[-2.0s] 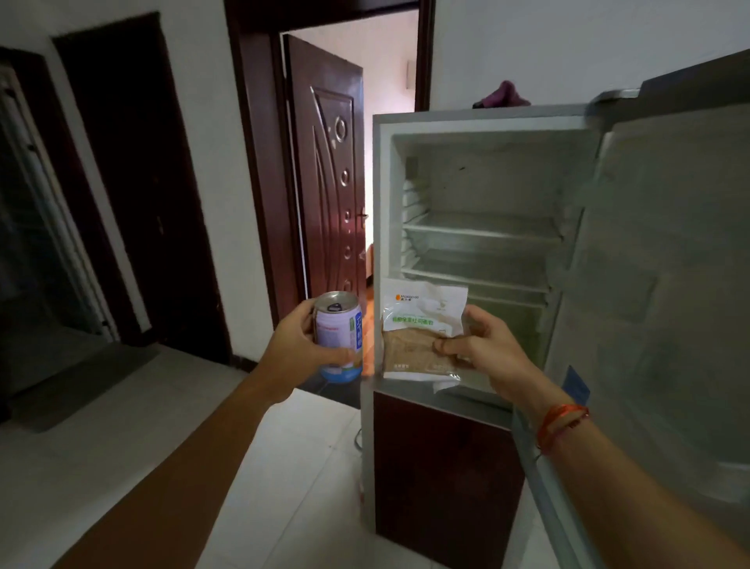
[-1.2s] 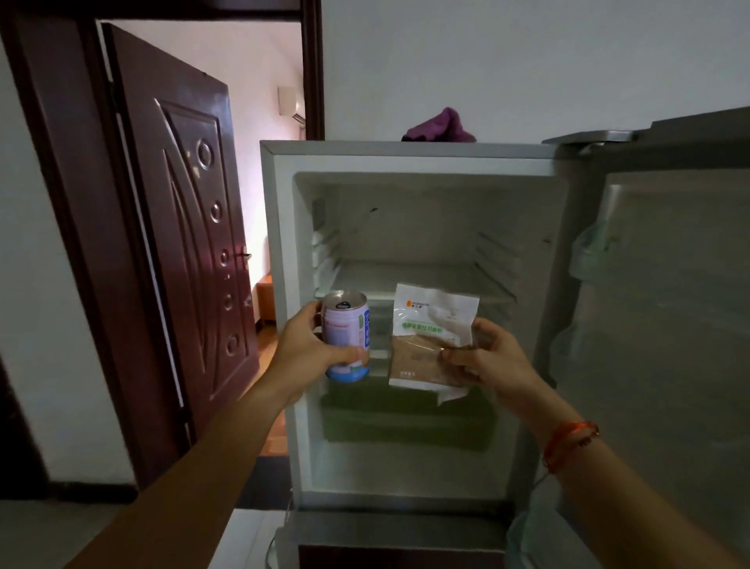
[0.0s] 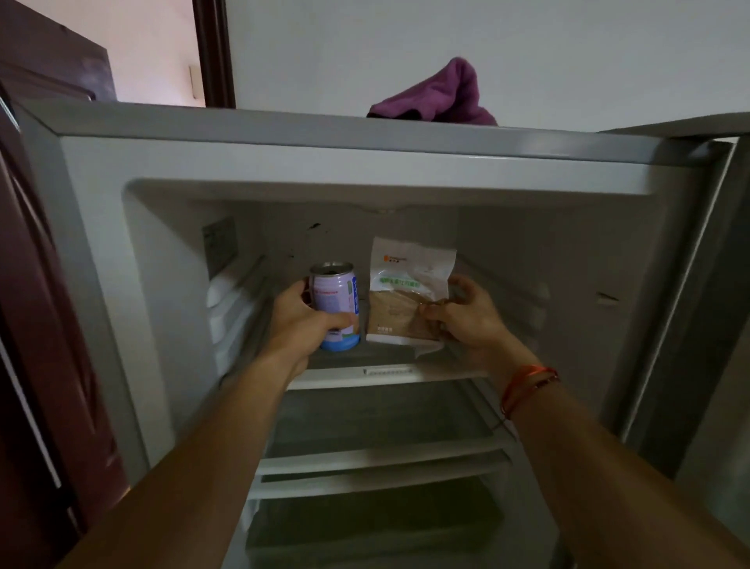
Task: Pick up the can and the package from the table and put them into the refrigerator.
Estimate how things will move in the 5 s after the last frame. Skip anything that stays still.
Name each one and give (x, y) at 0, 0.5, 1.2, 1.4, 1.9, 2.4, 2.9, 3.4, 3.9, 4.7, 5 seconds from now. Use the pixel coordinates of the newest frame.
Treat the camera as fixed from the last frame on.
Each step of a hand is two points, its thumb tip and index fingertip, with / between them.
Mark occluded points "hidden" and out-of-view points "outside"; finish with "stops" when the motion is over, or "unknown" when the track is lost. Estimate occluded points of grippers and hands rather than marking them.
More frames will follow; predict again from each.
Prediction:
left hand: (354, 322)/(336, 289) (348, 318)/(335, 290) (347, 314)/(335, 286) (349, 316)/(332, 287) (348, 318)/(323, 289) (339, 324)/(297, 280) (337, 356)/(294, 298) (358, 379)/(312, 309) (367, 434)/(307, 342) unknown
right hand: (423, 312)/(434, 281) (410, 307)/(414, 279) (412, 303)/(411, 279) (410, 305)/(416, 276) (412, 303)/(436, 274) (414, 312)/(448, 276) (421, 348)/(447, 291) (443, 366)/(465, 304) (454, 410)/(476, 330) unknown

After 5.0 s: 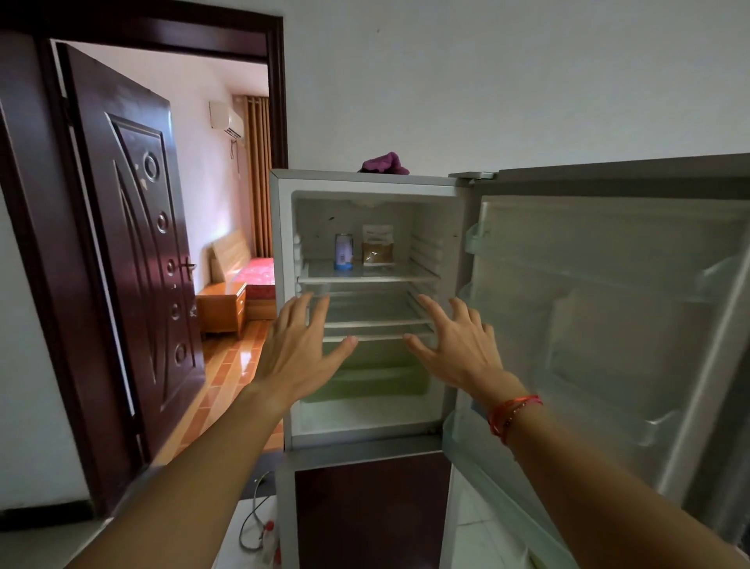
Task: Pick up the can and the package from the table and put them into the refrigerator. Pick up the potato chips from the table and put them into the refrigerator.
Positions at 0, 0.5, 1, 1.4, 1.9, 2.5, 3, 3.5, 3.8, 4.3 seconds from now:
left hand: (354, 335)/(327, 292) (368, 371)/(331, 314) (433, 384)/(397, 321) (715, 458)/(642, 375) outside unknown
right hand: (406, 332)/(423, 291) (432, 361)/(452, 307) (498, 377)/(523, 317) outside outside unknown

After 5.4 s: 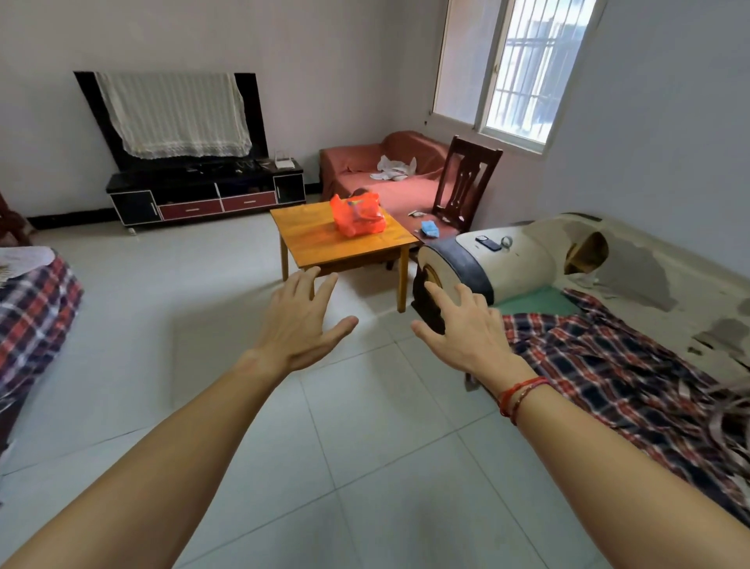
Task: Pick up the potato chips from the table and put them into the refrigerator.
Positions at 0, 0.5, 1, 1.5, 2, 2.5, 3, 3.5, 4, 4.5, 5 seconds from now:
left hand: (354, 314)/(331, 274) (344, 234)/(330, 218) (352, 197)/(340, 187) (366, 176)/(354, 167) (360, 170)/(349, 166) (353, 172)/(345, 170) (352, 175)/(343, 171) (359, 179)/(349, 179) (361, 196)/(352, 200) (360, 208)/(352, 211) (358, 205)/(348, 206)
right hand: (414, 316)/(429, 279) (384, 238)/(396, 217) (383, 207)/(392, 192) (388, 184)/(393, 171) (378, 177)/(383, 167) (368, 177)/(374, 169) (366, 176)/(372, 170) (364, 184)/(366, 181) (366, 200)/(370, 203) (367, 210)/(370, 211) (365, 205)/(368, 205)

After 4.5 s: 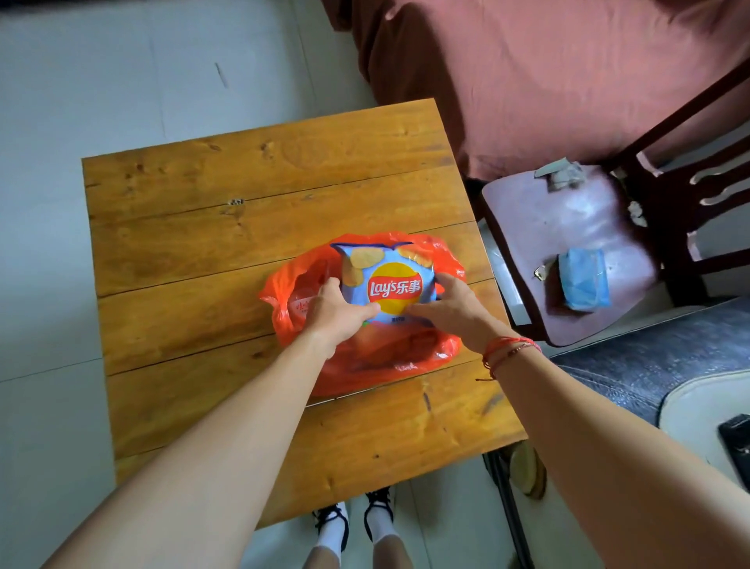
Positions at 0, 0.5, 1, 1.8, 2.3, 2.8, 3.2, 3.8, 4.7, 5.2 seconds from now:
blue Lay's potato chip bag: (390, 289) (386, 294) (352, 294) hidden hidden hidden hidden hidden hidden hidden
left hand: (377, 304)/(346, 285) (370, 308)/(333, 280) (325, 312)/(285, 276) unknown
right hand: (403, 311)/(415, 287) (397, 319)/(412, 279) (370, 334)/(376, 285) unknown

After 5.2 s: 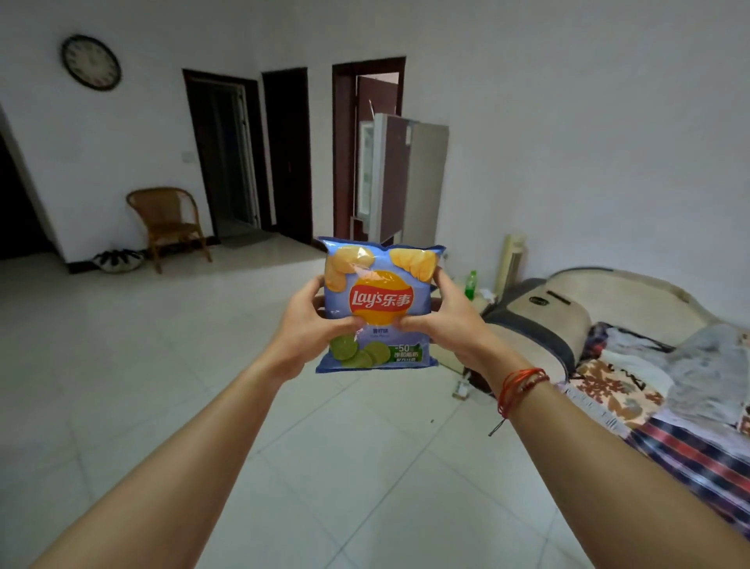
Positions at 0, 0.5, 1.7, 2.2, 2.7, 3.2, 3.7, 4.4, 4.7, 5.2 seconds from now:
blue Lay's potato chip bag: (379, 307) (349, 304) (314, 246) (299, 218) (302, 196) (298, 192) (295, 180) (305, 169) (309, 169) (318, 165)
left hand: (368, 319)/(353, 279) (337, 316)/(320, 282) (307, 251)/(295, 232) (292, 219)/(284, 210) (297, 198)/(292, 191) (294, 193)/(290, 187) (290, 182)/(288, 177) (301, 169)/(300, 165) (305, 169)/(304, 166) (315, 166)/(315, 163)
right hand: (395, 326)/(405, 271) (364, 320)/(369, 268) (323, 248)/(325, 233) (304, 218)/(306, 209) (306, 196)/(308, 190) (302, 192)/(303, 187) (298, 181)/(299, 177) (308, 169)/(310, 166) (311, 169)/(313, 166) (320, 165)/(322, 161)

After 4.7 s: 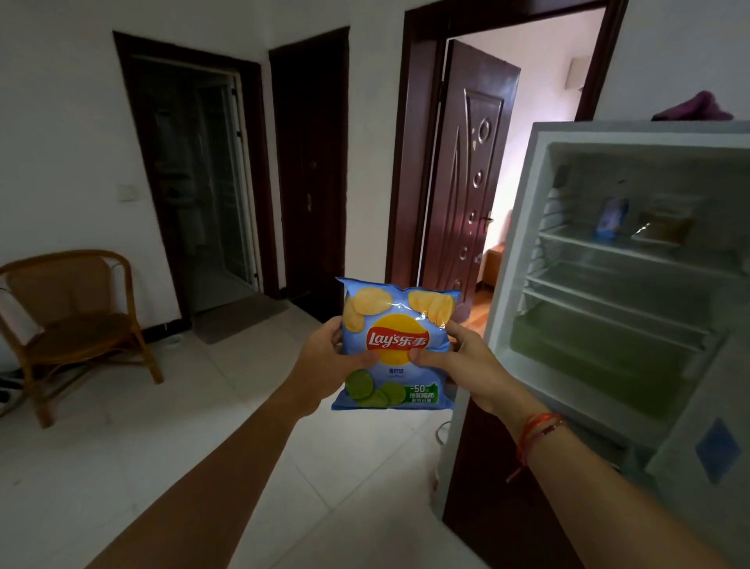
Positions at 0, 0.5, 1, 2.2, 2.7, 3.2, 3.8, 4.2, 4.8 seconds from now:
blue Lay's potato chip bag: (395, 346) (407, 274) (486, 266) (648, 341) (709, 364) outside outside outside outside
left hand: (377, 352)/(367, 325) (394, 278)/(393, 262) (475, 268)/(478, 254) (639, 343)/(663, 325) (694, 355)/(729, 337) outside outside outside (749, 358)/outside
right hand: (410, 353)/(413, 328) (415, 278)/(420, 261) (490, 270)/(500, 258) (640, 349)/(691, 342) (706, 379)/outside outside outside outside outside

